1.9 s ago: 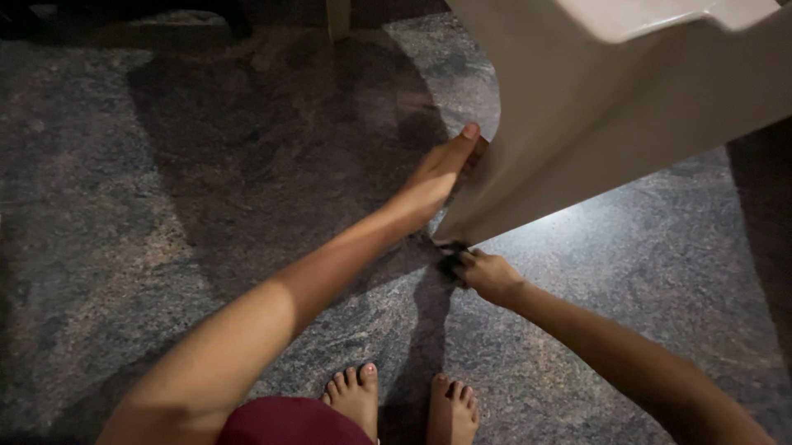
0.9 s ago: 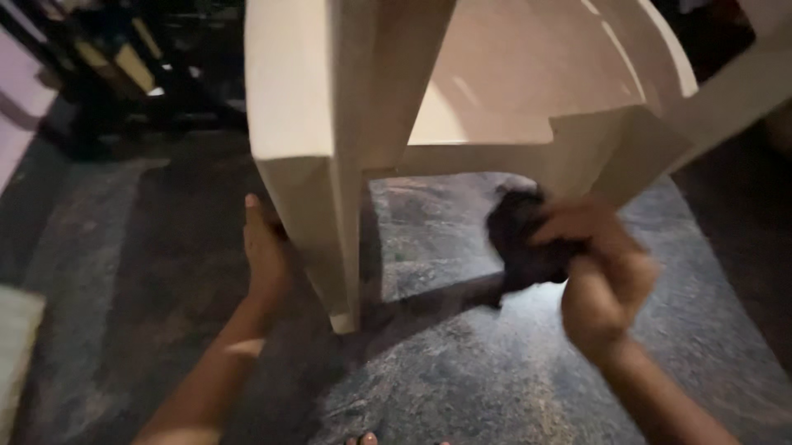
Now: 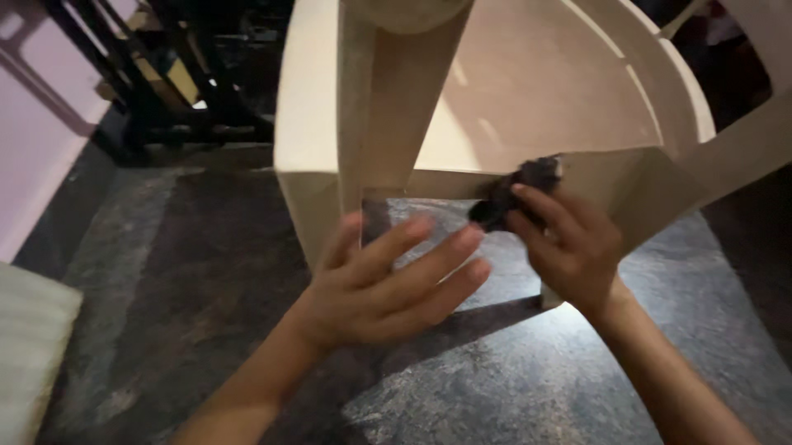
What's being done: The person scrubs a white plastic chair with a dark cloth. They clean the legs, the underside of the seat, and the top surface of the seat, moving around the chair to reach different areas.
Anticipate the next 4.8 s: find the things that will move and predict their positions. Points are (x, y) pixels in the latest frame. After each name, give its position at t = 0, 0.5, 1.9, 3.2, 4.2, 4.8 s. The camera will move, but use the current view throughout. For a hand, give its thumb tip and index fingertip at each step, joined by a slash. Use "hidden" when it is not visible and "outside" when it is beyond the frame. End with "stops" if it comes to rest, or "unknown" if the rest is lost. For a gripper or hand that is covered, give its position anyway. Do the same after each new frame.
dark cloth: (517, 192) (479, 179) (507, 193) (516, 227) (513, 237) (508, 212)
left hand: (456, 263)/(472, 240) (444, 210)/(452, 168) (433, 206)/(426, 151) (457, 233)/(459, 177) stops
right hand: (523, 220)/(512, 212) (463, 224)/(458, 209) (523, 232)/(515, 203) (525, 262)/(521, 237) (519, 277)/(510, 258) (526, 255)/(514, 227)

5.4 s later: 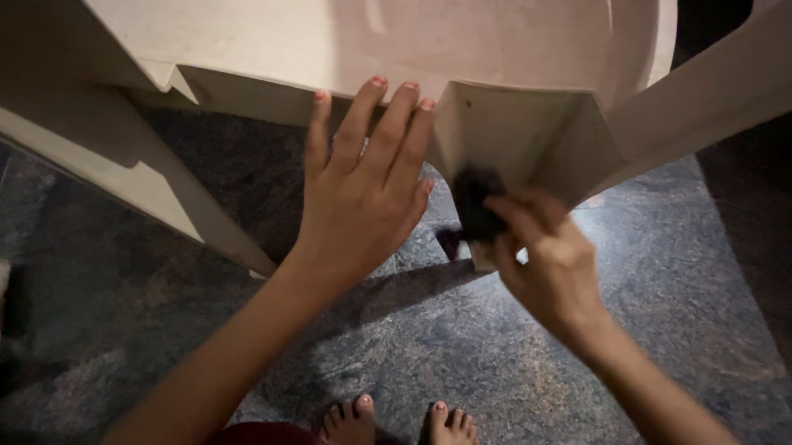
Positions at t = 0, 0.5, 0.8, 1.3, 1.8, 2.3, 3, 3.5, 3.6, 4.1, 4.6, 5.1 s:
dark cloth: (475, 208) (478, 209) (484, 214) (501, 198) (518, 147) (481, 259) (489, 251) (493, 167) (487, 179) (505, 227) (497, 230) (515, 168)
right hand: (510, 234)/(500, 204) (484, 238)/(488, 227) (512, 225)/(504, 208) (505, 237)/(498, 226) (529, 215)/(521, 192) (500, 271)/(499, 273) (499, 273)/(488, 260) (516, 220)/(502, 198) (504, 240)/(498, 216) (542, 244)/(531, 231) (505, 260)/(498, 252) (526, 220)/(515, 197)

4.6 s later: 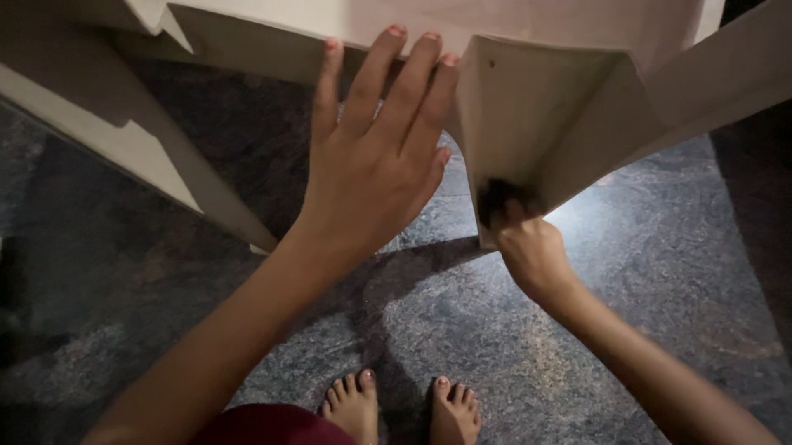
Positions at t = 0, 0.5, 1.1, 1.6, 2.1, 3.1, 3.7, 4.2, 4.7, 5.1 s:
dark cloth: (505, 200) (531, 131) (496, 212) (488, 244) (489, 256) (561, 118) (651, 56) (697, 50) outside outside
left hand: (437, 148)/(442, 65) (437, 142)/(441, 62) (438, 144)/(443, 62) (438, 144)/(443, 61) (435, 143)/(439, 64) (439, 131)/(442, 47) stops
right hand: (513, 232)/(506, 223) (539, 188)/(529, 164) (500, 233)/(499, 223) (502, 262)/(497, 257) (497, 273)/(493, 270) (574, 161)/(555, 145) (675, 95)/(658, 83) (744, 100)/(714, 85) (730, 89)/(706, 99) outside

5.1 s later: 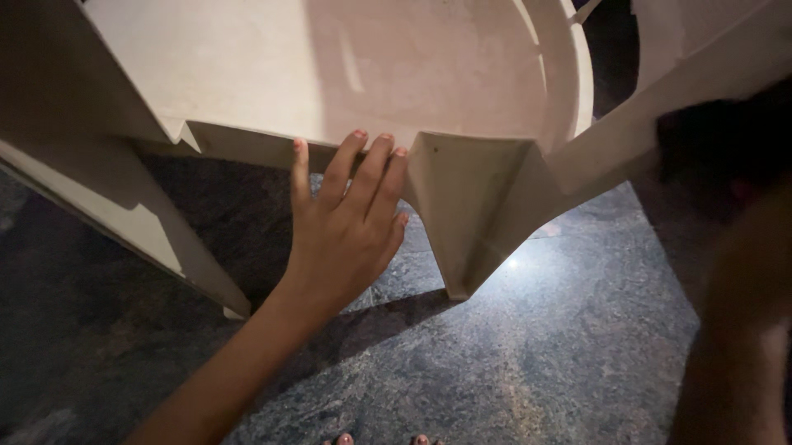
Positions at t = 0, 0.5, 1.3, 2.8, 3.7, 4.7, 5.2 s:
dark cloth: (724, 142) (759, 129) (767, 109) (558, 196) outside hidden hidden
left hand: (403, 214)/(399, 152) (403, 218)/(398, 156) (400, 215)/(397, 153) (398, 212)/(392, 149) (389, 208)/(384, 150) (391, 195)/(383, 143) (387, 198)/(382, 149)
right hand: (690, 175)/(683, 179) (708, 199)/(724, 184) (701, 182)/(709, 175) (593, 213)/(563, 210) outside unknown

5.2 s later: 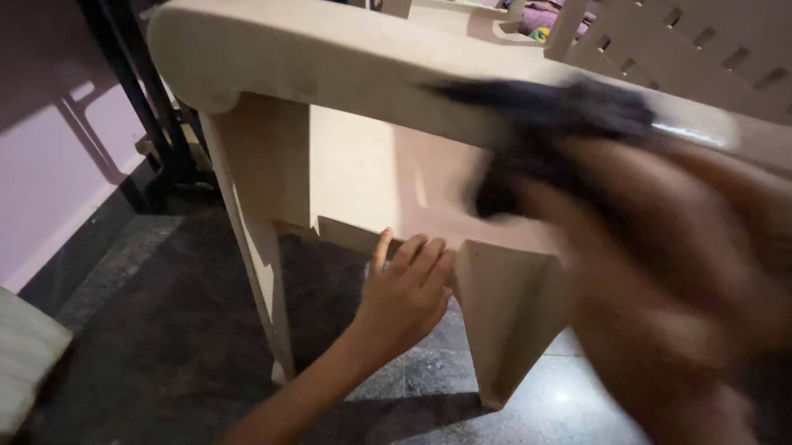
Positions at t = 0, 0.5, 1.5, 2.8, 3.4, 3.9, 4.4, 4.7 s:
dark cloth: (551, 130) (690, 229) (604, 246) (278, 256) (247, 166) (296, 339) (296, 346) (302, 324)
white plastic chair: (433, 192) (433, 192) (433, 192) (424, 204) (435, 210) (436, 204) (434, 209) (427, 206)
left hand: (445, 291)/(446, 254) (447, 293)/(447, 251) (446, 294)/(443, 255) (183, 244)/(235, 214) (175, 242)/(237, 213) (198, 246)/(244, 215) (220, 260)/(245, 228) (235, 306)/(238, 262)
right hand: (531, 182)/(533, 156) (610, 166)/(631, 131) (528, 160)/(552, 134) (295, 307)/(275, 263) (271, 226)/(271, 180) (309, 335)/(306, 303) (300, 355)/(298, 336) (306, 338)/(303, 313)

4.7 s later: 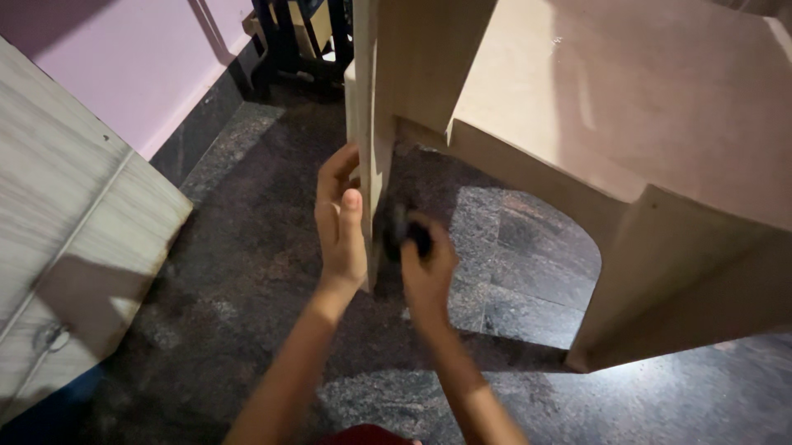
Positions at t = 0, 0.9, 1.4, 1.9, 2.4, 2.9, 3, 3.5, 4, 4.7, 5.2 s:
dark cloth: (406, 232) (395, 221) (399, 277) (387, 277) (390, 219) (415, 298) (435, 270) (406, 320) (536, 366) (593, 392) (745, 391)
white plastic chair: (613, 114) (626, 111) (620, 115) (625, 114) (618, 114) (631, 119) (630, 123) (635, 127) (645, 126) (681, 159) (760, 169)
left hand: (356, 197)/(359, 152) (350, 197)/(374, 198) (349, 201)/(372, 196) (351, 200)/(373, 202) (348, 198)/(372, 201) (351, 206)/(370, 198) (351, 212)/(369, 193) (373, 215)/(373, 197) (382, 221)/(373, 224) (544, 357)/(513, 312) (678, 400)/(678, 374)
right hand: (408, 247)/(409, 221) (393, 242)/(395, 222) (399, 279)/(405, 265) (386, 285)/(392, 268) (391, 244)/(397, 221) (413, 294)/(419, 276) (430, 276)/(437, 258) (407, 315)/(400, 298) (551, 383)/(536, 357) outside/(643, 415) (760, 415)/outside

